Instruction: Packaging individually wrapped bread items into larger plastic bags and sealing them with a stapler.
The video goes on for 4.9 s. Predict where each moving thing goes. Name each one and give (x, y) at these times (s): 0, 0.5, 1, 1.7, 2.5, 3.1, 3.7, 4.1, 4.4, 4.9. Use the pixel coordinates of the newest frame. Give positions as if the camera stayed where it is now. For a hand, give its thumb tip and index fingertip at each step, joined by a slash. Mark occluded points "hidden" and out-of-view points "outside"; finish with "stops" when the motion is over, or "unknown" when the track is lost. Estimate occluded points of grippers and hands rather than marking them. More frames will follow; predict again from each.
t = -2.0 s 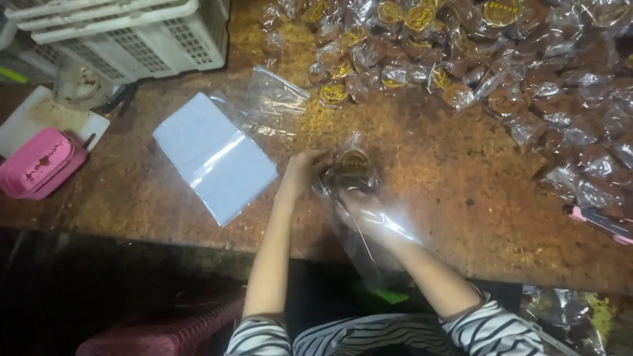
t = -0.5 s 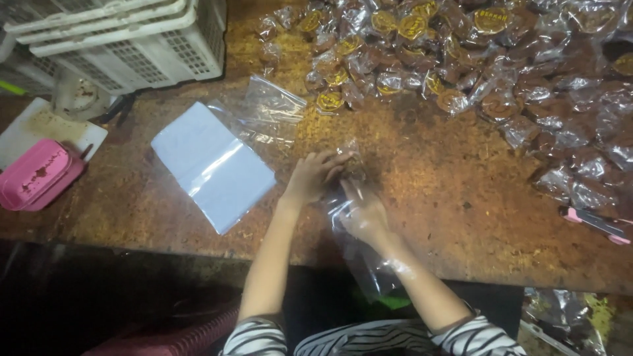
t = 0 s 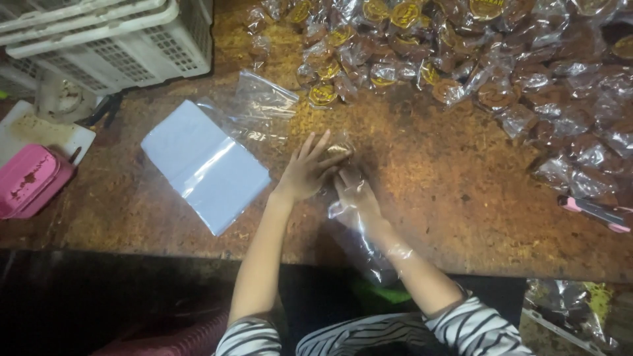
clear plastic packing bag: (354, 208) (348, 205) (348, 195) (368, 213) (358, 202) (358, 202) (349, 202) (346, 197) (342, 194) (357, 208)
wrapped bread with yellow label: (321, 95) (321, 95) (321, 95) (321, 95) (334, 104) (429, 147) (496, 205) (410, 237) (357, 204) (347, 194)
left hand: (339, 171)/(348, 156) (316, 154)/(318, 141) (341, 154)/(342, 132) (361, 171)/(343, 130) (319, 98)/(329, 79) (409, 158)/(416, 146) (401, 259)/(398, 267) (396, 256)/(398, 239) (388, 265)/(392, 256) (339, 176)/(348, 152)
right hand: (360, 181)/(330, 165) (331, 196)/(324, 177) (336, 192)/(341, 165) (388, 105)/(394, 83) (358, 126)/(350, 121) (434, 133)/(413, 135) (498, 191)/(506, 178) (413, 225)/(409, 227) (376, 204)/(374, 202) (345, 198)/(355, 181)

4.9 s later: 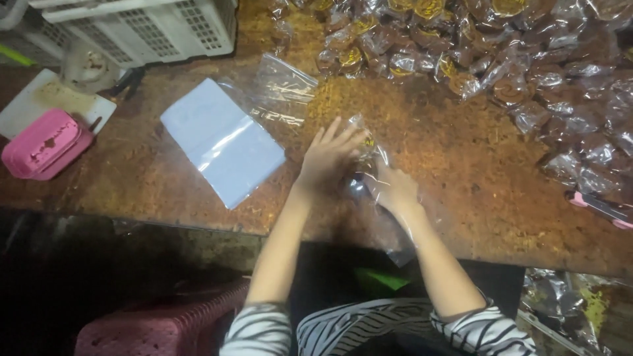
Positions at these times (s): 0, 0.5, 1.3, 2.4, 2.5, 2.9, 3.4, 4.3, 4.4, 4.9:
clear plastic packing bag: (371, 193) (370, 176) (368, 181) (378, 175) (381, 177) (378, 179) (378, 180) (359, 183) (365, 177) (360, 187)
wrapped bread with yellow label: (361, 144) (353, 132) (348, 134) (349, 133) (349, 133) (360, 131) (356, 136) hidden hidden hidden
wrapped bread with yellow label: (364, 176) (355, 170) (342, 162) (362, 169) (365, 172) (370, 165) (362, 171) hidden hidden hidden
left hand: (358, 157)/(370, 133) (364, 159)/(366, 129) (338, 140)/(335, 135) (351, 134)/(338, 119) (351, 134)/(338, 119) (365, 145)/(375, 127) (367, 164)/(370, 122) (374, 133)/(352, 103) (376, 132)/(354, 104) (364, 126)/(352, 104)
right hand: (361, 180)/(372, 165) (353, 173)/(362, 146) (355, 164)/(342, 154) (346, 183)/(361, 152) (363, 180)/(381, 155) (368, 175)/(385, 162) (375, 189)/(371, 186) (338, 199)/(338, 195) (341, 191)/(332, 170) (449, 240)/(438, 223)

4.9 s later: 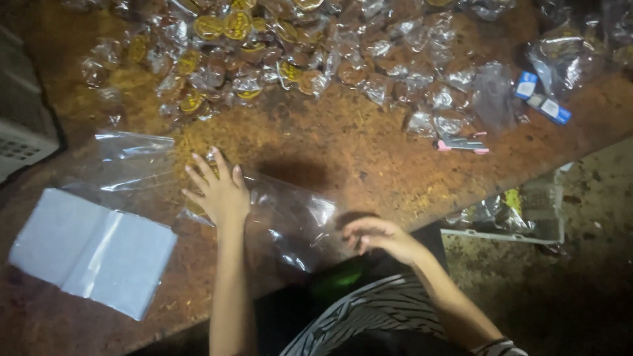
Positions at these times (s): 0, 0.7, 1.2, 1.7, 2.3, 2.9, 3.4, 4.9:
clear plastic packing bag: (272, 216) (272, 213) (269, 212) (271, 215) (261, 205) (259, 216) (255, 207) (253, 202)
wrapped bread with yellow label: (353, 71) (353, 71) (345, 74) (374, 82) (359, 140) (343, 227) (264, 191) (264, 187)
left hand: (236, 167)/(215, 149) (252, 174)/(220, 154) (252, 171)/(217, 153) (270, 199)/(213, 173) (320, 254)/(309, 250) (310, 226)/(310, 225) (322, 244)/(322, 233) (324, 239)/(330, 221)
right hand: (359, 240)/(346, 226) (384, 60)/(382, 57) (347, 93)/(342, 68) (366, 94)/(375, 67) (366, 152)/(364, 126) (323, 217)/(309, 212) (305, 226)/(302, 201) (340, 222)/(324, 213)

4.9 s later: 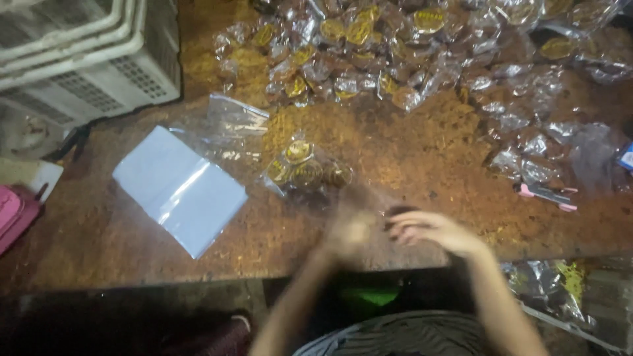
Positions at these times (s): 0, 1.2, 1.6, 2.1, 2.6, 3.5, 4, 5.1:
wrapped bread with yellow label: (407, 99) (398, 99) (392, 124) (400, 153) (397, 231) (340, 213) (331, 208) (340, 203)
left hand: (382, 245)/(392, 229) (372, 245)/(371, 231) (378, 230)/(370, 234) (373, 231)/(367, 229) (368, 236)/(370, 216) (370, 255)/(364, 261) (373, 255)/(369, 262) (353, 226)/(333, 188)
right hand: (405, 231)/(389, 220) (407, 100)/(405, 96) (388, 124)/(401, 97) (394, 160)/(398, 141) (388, 215)/(395, 228) (347, 216)/(358, 219) (326, 216)/(336, 220) (353, 216)/(354, 203)

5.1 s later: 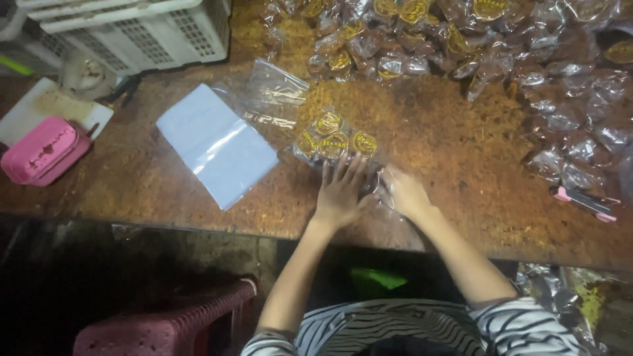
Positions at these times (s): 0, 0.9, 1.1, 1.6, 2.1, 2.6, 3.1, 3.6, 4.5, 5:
clear plastic packing bag: (356, 170) (353, 165) (353, 168) (351, 173) (349, 135) (393, 191) (387, 194) (380, 195) (390, 194) (387, 203)
wrapped bread with yellow label: (368, 178) (349, 172) (353, 173) hidden hidden hidden hidden hidden hidden hidden
left hand: (379, 199)/(365, 161) (324, 183)/(337, 146) (347, 198)/(345, 163) (342, 209)/(347, 170) (364, 165)/(299, 142) (386, 217)/(369, 174) (398, 167)/(390, 167) (365, 186)/(341, 162) (372, 184)/(373, 180) (382, 223)/(383, 195)
right hand: (379, 192)/(381, 180) (361, 204)/(363, 194) (359, 195)/(356, 181) (378, 237)/(377, 189) (363, 159)/(366, 160) (420, 188)/(436, 162) (389, 178)/(381, 161) (393, 196)/(388, 186) (396, 186)/(396, 179) (400, 198)/(400, 195)

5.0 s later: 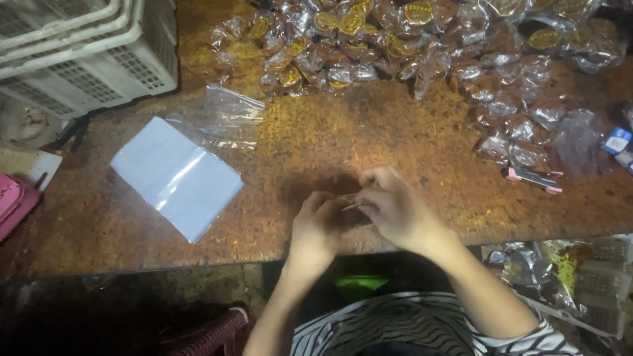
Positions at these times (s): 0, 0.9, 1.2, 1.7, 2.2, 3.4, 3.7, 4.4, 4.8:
clear plastic packing bag: (351, 213) (348, 213) (348, 211) (354, 210) (357, 213) (350, 212) (347, 200) (373, 195) hidden
pink and black stapler: (533, 180) (533, 180) (533, 180) (528, 181) (407, 210) (354, 207) (437, 162) (498, 177) (498, 177)
left hand: (350, 233)/(346, 205) (327, 222)/(340, 202) (335, 226)/(344, 205) (331, 220)/(352, 192) (347, 222)/(348, 203) (331, 233)/(331, 227) (352, 225)/(309, 196) (329, 169)/(335, 177) (203, 207)/(182, 207)
right hand: (361, 207)/(362, 203) (361, 208)/(352, 199) (358, 200)/(357, 197) (511, 183)/(533, 175) (395, 184)/(399, 191) (335, 204)/(339, 207) (429, 172)/(422, 142) (397, 210)/(402, 178) outside

